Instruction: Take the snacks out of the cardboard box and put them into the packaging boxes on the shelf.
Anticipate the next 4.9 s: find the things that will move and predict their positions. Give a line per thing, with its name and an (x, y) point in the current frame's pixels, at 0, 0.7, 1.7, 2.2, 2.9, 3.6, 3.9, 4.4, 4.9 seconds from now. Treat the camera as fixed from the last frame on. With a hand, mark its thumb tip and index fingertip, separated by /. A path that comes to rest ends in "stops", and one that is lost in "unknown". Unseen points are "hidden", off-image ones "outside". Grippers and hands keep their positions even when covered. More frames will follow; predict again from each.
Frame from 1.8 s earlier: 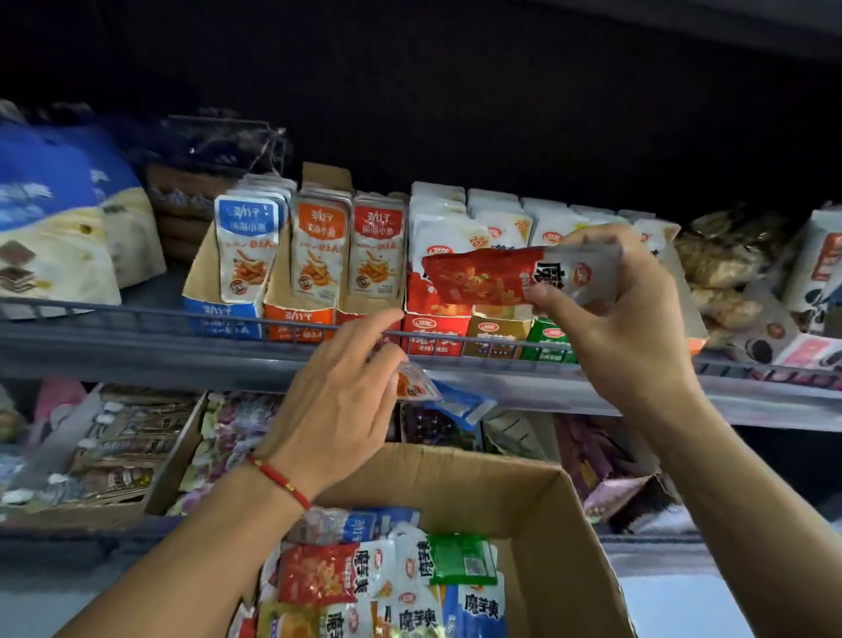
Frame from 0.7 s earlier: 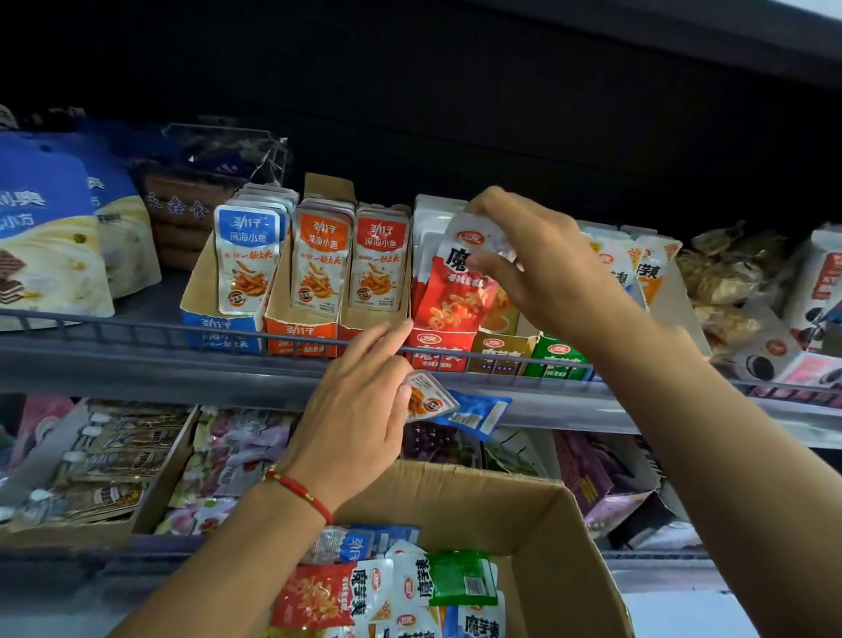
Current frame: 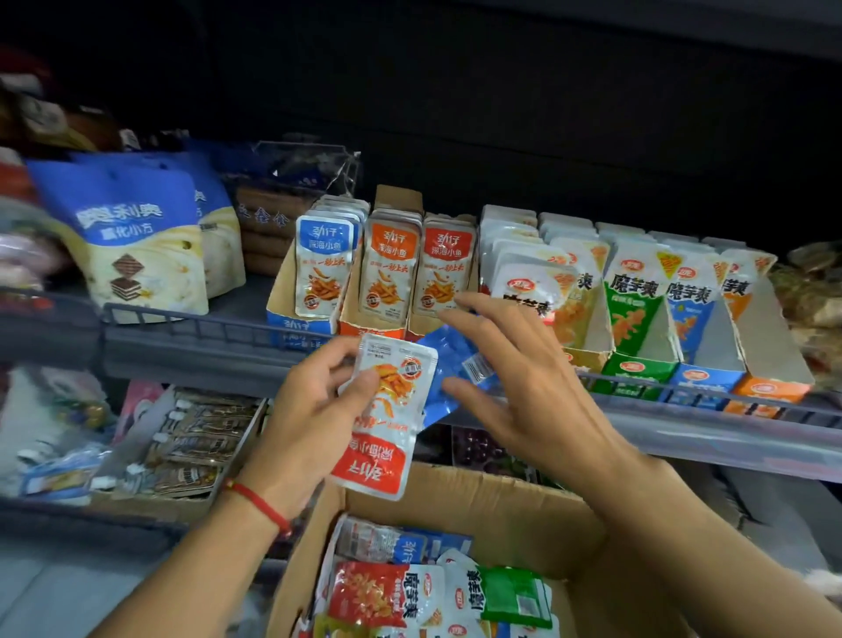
red and white fish snack packet: (384, 414) (326, 395) (422, 260) (457, 269) hidden hidden hidden (451, 277) (451, 277)
blue konjac snack packet: (454, 371) (353, 369) (563, 378) (618, 387) (645, 385) (728, 272) (696, 314) (709, 318) (709, 318)
left hand: (379, 368)/(384, 348) (313, 357)/(321, 344) (388, 230)/(382, 200) (468, 234)/(474, 230) (677, 296)/(677, 294) (756, 203)/(766, 215) (716, 250)/(721, 257) (477, 516)/(494, 513) (417, 586)/(431, 574)
right hand: (447, 385)/(447, 314) (337, 391)/(348, 362) (568, 389)/(573, 379) (631, 388)/(634, 378) (683, 387)/(672, 375) (816, 398)/(841, 375) (797, 401)/(815, 375) (543, 511)/(532, 501) outside/(487, 599)

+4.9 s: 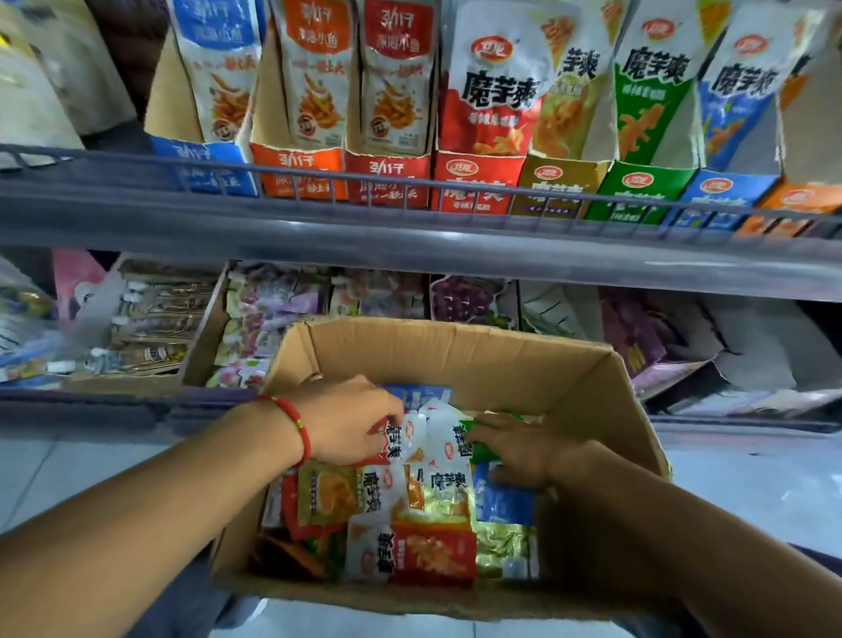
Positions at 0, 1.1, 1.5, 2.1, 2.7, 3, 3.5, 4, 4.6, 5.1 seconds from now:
green konjac snack packet: (471, 438) (517, 372) (538, 331) (525, 381) (740, 8) (652, 94) (670, 78) stops
bunch of blue konjac snack packets: (503, 497) (459, 429) (441, 383) (431, 374) (444, 294) (455, 276) (461, 261) (616, 208) (796, 73) (743, 99)
left hand: (390, 432)/(405, 421) (463, 437)/(457, 377) (434, 393)/(439, 358) (448, 383)/(436, 357) (441, 292)/(436, 264) (448, 272)/(435, 246) (433, 259)/(432, 234) (437, 249)/(461, 293) (428, 256)/(449, 289) (424, 262)/(442, 290)
right hand: (493, 480)/(466, 436) (509, 410)/(509, 383) (541, 338)/(549, 342) (518, 351)/(541, 315) outside (696, 47)/(708, 14) (635, 202)/(601, 88) (720, 166)/(713, 188) outside (764, 74)/(781, 10)

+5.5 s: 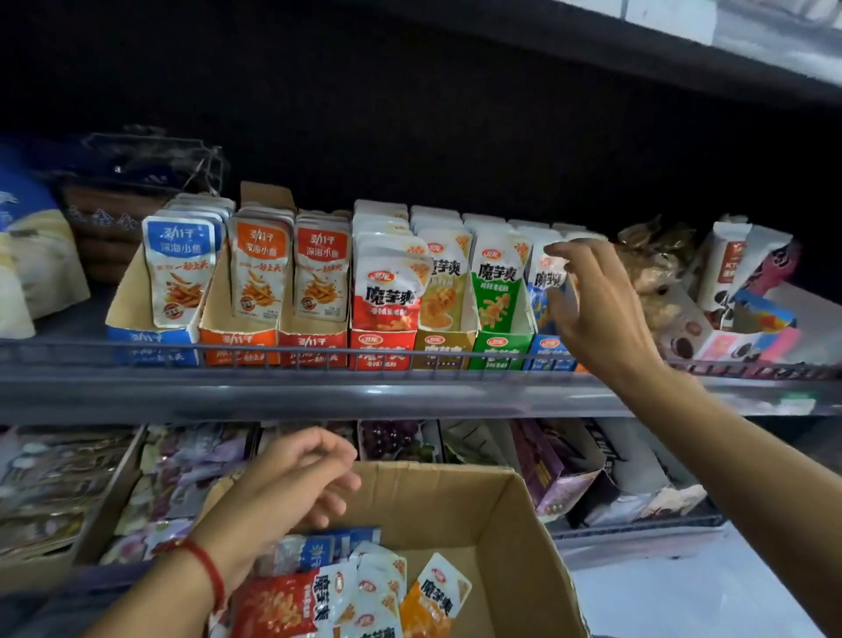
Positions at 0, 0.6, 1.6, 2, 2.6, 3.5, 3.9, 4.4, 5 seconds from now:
gold konjac snack packet: hidden hidden (414, 589) (428, 519) (523, 245) (454, 293) stops
pair of orange konjac snack packets: hidden hidden (370, 598) (377, 540) (357, 423) (356, 452) (440, 435) (631, 285) (591, 239)
left hand: (347, 456)/(355, 462) (306, 527)/(317, 516) (397, 591)/(393, 535) (428, 562)/(410, 517) (356, 427)/(355, 414) (376, 465)/(364, 445) (470, 437)/(466, 449) (628, 232)/(640, 219) (605, 186)/(614, 182)
right hand: (555, 291)/(553, 251) (349, 637)/(330, 576) (426, 559)/(427, 539) (437, 506)/(452, 458) (549, 237)/(559, 232) (404, 480)/(408, 449) (482, 442)/(475, 445) (692, 368)/(686, 370) (665, 376)/(673, 364)

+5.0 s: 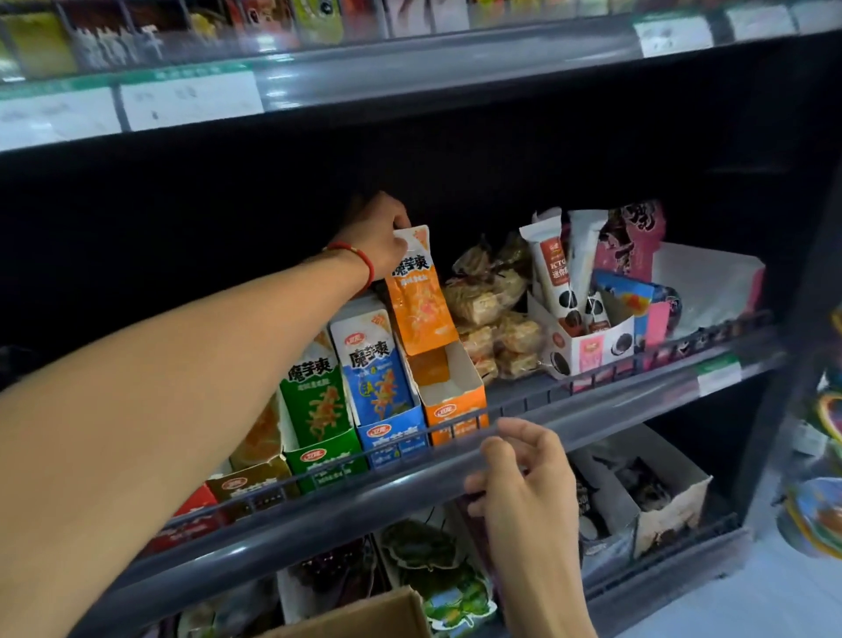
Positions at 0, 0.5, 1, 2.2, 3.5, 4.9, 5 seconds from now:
pair of orange konjac snack packets: (417, 292) (422, 340) (406, 333) stops
orange konjac snack packet: outside outside outside outside outside (416, 304) (416, 295)
left hand: (398, 241)/(408, 232) (409, 302)/(414, 291) (328, 449)/(344, 434) outside outside (399, 250)/(394, 247) (402, 241)/(398, 239)
right hand: (490, 440)/(490, 424) (482, 444)/(481, 427) (371, 551)/(366, 542) outside outside/(255, 632) (488, 387)/(504, 379) (489, 387)/(503, 382)

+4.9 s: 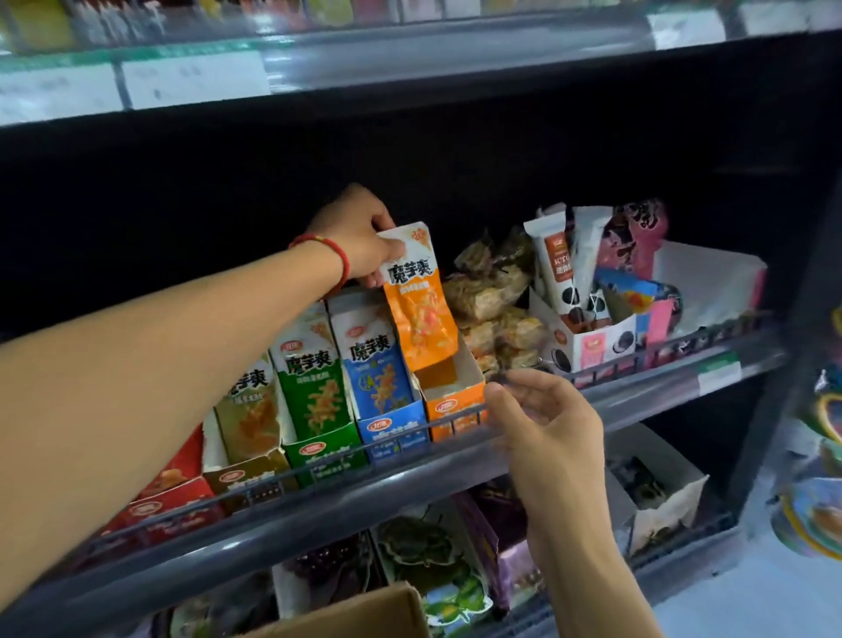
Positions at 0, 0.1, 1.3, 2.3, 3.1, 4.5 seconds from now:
orange konjac snack packet: (418, 297) (418, 288) (409, 327) stops
gold konjac snack packet: outside outside outside outside (221, 605) (135, 395)
red konjac snack packet: outside outside outside outside (197, 637) (74, 568)
left hand: (402, 243)/(396, 239) (405, 234)/(401, 231) (345, 425)/(360, 395) outside outside outside
right hand: (491, 382)/(507, 374) (492, 382)/(506, 377) (367, 480)/(373, 476) outside (255, 573)/(271, 561) outside

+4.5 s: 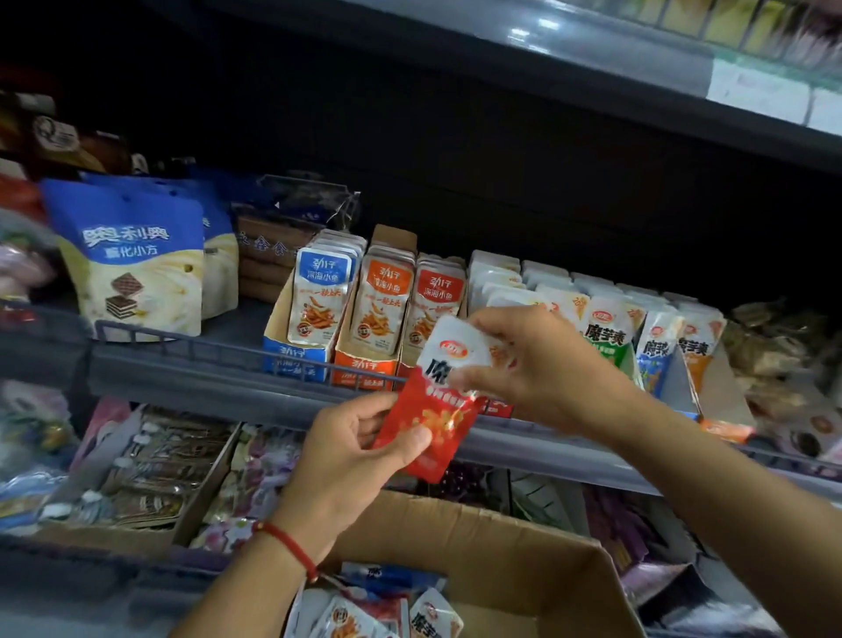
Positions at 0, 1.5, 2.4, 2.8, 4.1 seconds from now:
red konjac snack packet: (441, 399) (520, 362) (504, 339) (506, 337) (509, 345)
red and white fish snack packet: (349, 622) (349, 622) (349, 622) (349, 622) outside
left hand: (431, 438)/(423, 402) (476, 368)/(478, 350) (476, 379)/(471, 357) (476, 380)/(470, 333) (356, 565)/(378, 533)
right hand: (446, 375)/(451, 348) (577, 365)/(573, 344) (523, 336)/(525, 335) (525, 321)/(531, 313) outside/(391, 605)

